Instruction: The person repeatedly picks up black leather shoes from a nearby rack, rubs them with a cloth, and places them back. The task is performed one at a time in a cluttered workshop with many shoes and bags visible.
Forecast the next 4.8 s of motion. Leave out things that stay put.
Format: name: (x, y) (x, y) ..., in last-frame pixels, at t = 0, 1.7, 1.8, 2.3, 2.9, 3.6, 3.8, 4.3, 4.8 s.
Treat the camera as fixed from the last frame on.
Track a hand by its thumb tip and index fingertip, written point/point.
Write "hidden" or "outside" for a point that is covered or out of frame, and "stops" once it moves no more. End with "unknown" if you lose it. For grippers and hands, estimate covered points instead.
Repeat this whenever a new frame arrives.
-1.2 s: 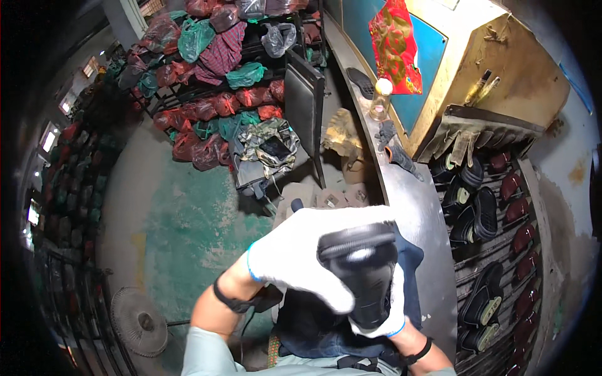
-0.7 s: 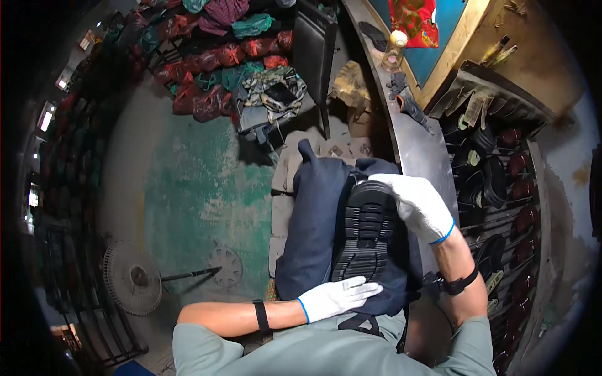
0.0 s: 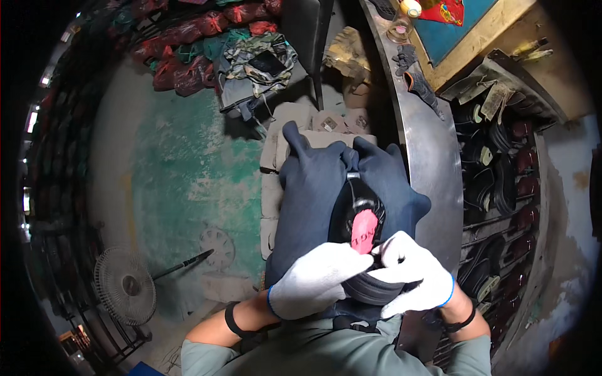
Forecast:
black leather shoe: (357, 211) (376, 244) (378, 225) (339, 283) (353, 269) (500, 237) (490, 252) stops
black rubber sole: (372, 285) (347, 241) (357, 214) (343, 242) hidden hidden hidden hidden (487, 273)
black leather shoe: (480, 191) (480, 191) (480, 191) (480, 191) (480, 191) (490, 207) (493, 212) (512, 265) (460, 242)
black rubber sole: (504, 183) (504, 183) (504, 183) (504, 183) (504, 183) (495, 220) (390, 240) (355, 246) (370, 210)
left hand: (349, 291)/(364, 260) (339, 300)/(329, 254) (345, 262)/(348, 242) (298, 269)/(296, 199) (358, 202)/(358, 192) (452, 277)/(460, 271) (358, 319)/(360, 314) (389, 206)/(390, 181) (406, 216)/(423, 150)
right hand: (383, 317)/(374, 276) (398, 281)/(378, 241) (382, 311)/(402, 234) (350, 331)/(381, 256) (353, 327)/(389, 260) (489, 260)/(510, 248) (479, 220)/(494, 215) (507, 287)/(499, 240) (424, 313)/(448, 263)

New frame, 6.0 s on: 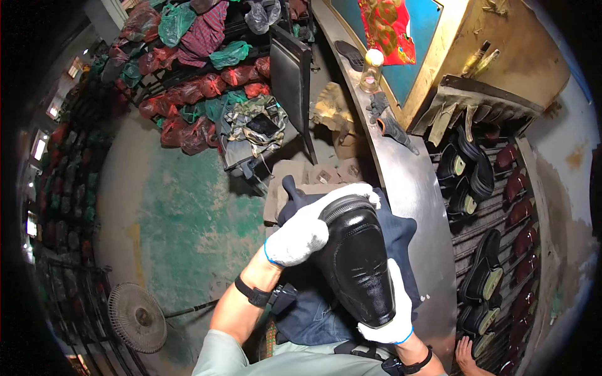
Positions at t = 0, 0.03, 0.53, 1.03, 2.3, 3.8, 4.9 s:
black leather shoe: (360, 265) (360, 264) (349, 256) (352, 221) (348, 224) (323, 288) (438, 309)
black rubber sole: (346, 204) (345, 203) (346, 232) (353, 276) (345, 226) (327, 224) (444, 297)
left hand: (331, 237)/(366, 188) (330, 238)/(365, 186) (354, 342)/(383, 330) (348, 321)/(365, 311) (334, 254)/(317, 234) (301, 261)/(321, 252) (461, 248)/(463, 231)
right hand: (359, 324)/(387, 265) (359, 323)/(387, 264) (381, 277)/(379, 205) (364, 284)/(348, 256) (358, 269)/(368, 228) (327, 282)/(354, 228) (461, 323)/(458, 295)

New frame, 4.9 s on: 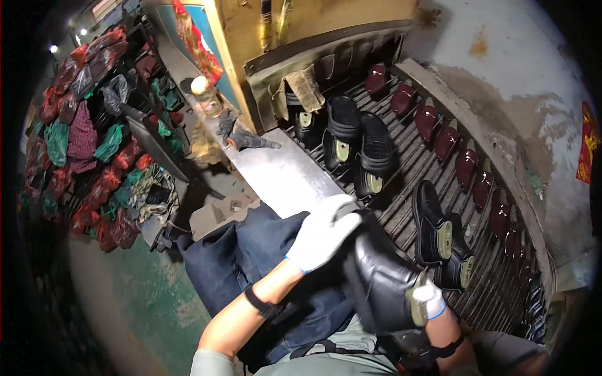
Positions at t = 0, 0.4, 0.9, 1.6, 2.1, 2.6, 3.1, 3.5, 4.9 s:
black leather shoe: (386, 277) (409, 184) (408, 233) stops
black rubber sole: (356, 282) hidden hidden (380, 235) stops
black leather shoe: (371, 179) (374, 181) (378, 183) (295, 260) (243, 298) (243, 293) (254, 304) (228, 244) (226, 254)
black rubber sole: (376, 144) (376, 148) (268, 288) (211, 275) (196, 246) (198, 244) (209, 244) (259, 283) (223, 265)
left hand: (353, 222)/(348, 201) (379, 199)/(380, 193) (254, 282)/(235, 255) (182, 259)/(193, 220) (170, 274)/(198, 223) (167, 283)/(202, 225) (232, 325)/(221, 280) (303, 330)/(311, 317) (232, 289)/(217, 280)
right hand: (412, 284)/(397, 256) (399, 225)/(412, 195) (376, 176)/(379, 167) (314, 328)/(319, 248) (288, 339)/(281, 288) (284, 333)/(279, 283) (260, 304)/(232, 263) (229, 260)/(222, 247) (246, 282)/(241, 250)

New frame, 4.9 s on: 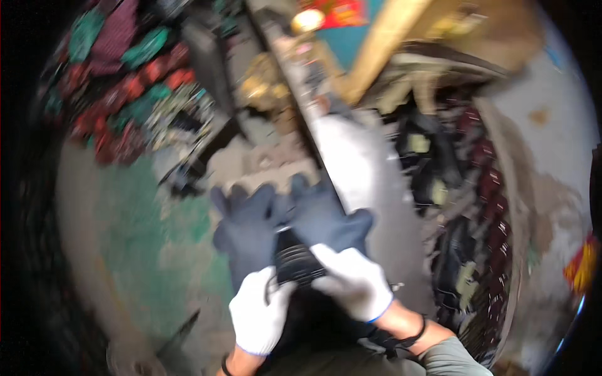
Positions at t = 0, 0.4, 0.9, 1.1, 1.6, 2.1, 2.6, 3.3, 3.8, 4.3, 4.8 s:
black leather shoe: (287, 240) (293, 341) (333, 306) (330, 309) (293, 338) (280, 325) (370, 316) (466, 222) (459, 246) stops
black rubber sole: (298, 263) outside (303, 311) (302, 313) (267, 310) (231, 292) (340, 317) hidden hidden hidden hidden
black leather shoe: (431, 188) (431, 188) (431, 188) (431, 188) (431, 188) (431, 188) (431, 188) (438, 193) (441, 196) (449, 266) (367, 326)
black rubber sole: (458, 163) (458, 163) (458, 163) (458, 163) (458, 163) (458, 163) (458, 163) (472, 173) (335, 291) (334, 309) (290, 292)
left hand: (295, 289)/(273, 271) outside/(269, 348) (285, 337)/(277, 302) (283, 278)/(281, 252) (293, 342)/(247, 283) (220, 301)/(232, 268) (349, 238)/(355, 240) (451, 213)/(455, 206) (317, 281)/(313, 249) (316, 274)/(326, 237) (265, 291)/(298, 223)
right hand: (316, 285)/(322, 248) (322, 375)/(325, 350) (361, 315)/(328, 302) (357, 321)/(331, 298) (299, 364)/(298, 299) (326, 362)/(307, 308) (410, 327)/(382, 287) (442, 252)/(457, 230) (427, 197)/(437, 186) (443, 279)/(426, 245) (361, 357)/(387, 288)

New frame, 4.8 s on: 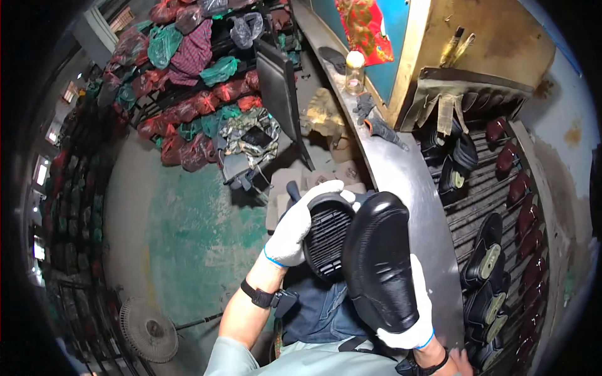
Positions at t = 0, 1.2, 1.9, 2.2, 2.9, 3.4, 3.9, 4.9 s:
black leather shoe: (384, 263) (354, 260) (346, 262) (336, 245) (330, 223) (314, 235) (347, 285) (322, 296)
black rubber sole: (327, 237) (334, 213) (362, 337) (336, 289) (336, 229) (307, 282) (326, 285) (349, 288)
left hand: (310, 210)/(342, 185) (315, 304)/(342, 261) (350, 332)/(363, 319) (337, 317)/(335, 293) (318, 260)/(306, 245) (313, 284)/(290, 259) (342, 341)/(351, 323) (303, 262)/(336, 262)
right hand: (378, 331)/(410, 259) (345, 284)/(358, 224) (376, 350)/(354, 331) (363, 319)/(344, 292) (348, 258)/(355, 228) (323, 295)/(334, 258) (365, 281)/(353, 278) (346, 268)/(345, 246)

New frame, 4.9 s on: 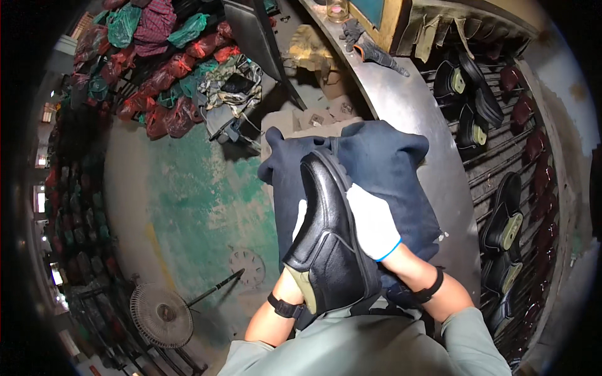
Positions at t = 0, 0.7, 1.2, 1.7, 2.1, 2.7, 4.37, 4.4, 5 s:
black leather shoe: (327, 240) (354, 237) (440, 234) (502, 159) (502, 183) stops
black rubber sole: (356, 226) (314, 182) (421, 219) hidden hidden hidden hidden hidden hidden
black leather shoe: (472, 132) (472, 132) (472, 132) (472, 132) (477, 137) (468, 184) (350, 195) (348, 195) (332, 134)
black rubber sole: (484, 99) (484, 99) (484, 99) (499, 114) (370, 234) (357, 224) (320, 129) (320, 131) (357, 192)
left hand: (299, 203)/(337, 198) (340, 207)/(326, 171) (448, 158)/(448, 150) (493, 169)/(494, 161) (360, 210)/(356, 173) (342, 180)/(349, 153) (324, 193)/(343, 104) (331, 204)/(343, 102) (369, 262)/(380, 246)
right hand: (349, 203)/(344, 178) (374, 307)/(374, 213) (471, 273)/(458, 214) (496, 192)/(515, 173) (468, 135)/(476, 128) (478, 225)/(456, 184) (364, 260)/(382, 200) (361, 257)/(378, 199) (370, 146)/(353, 127)

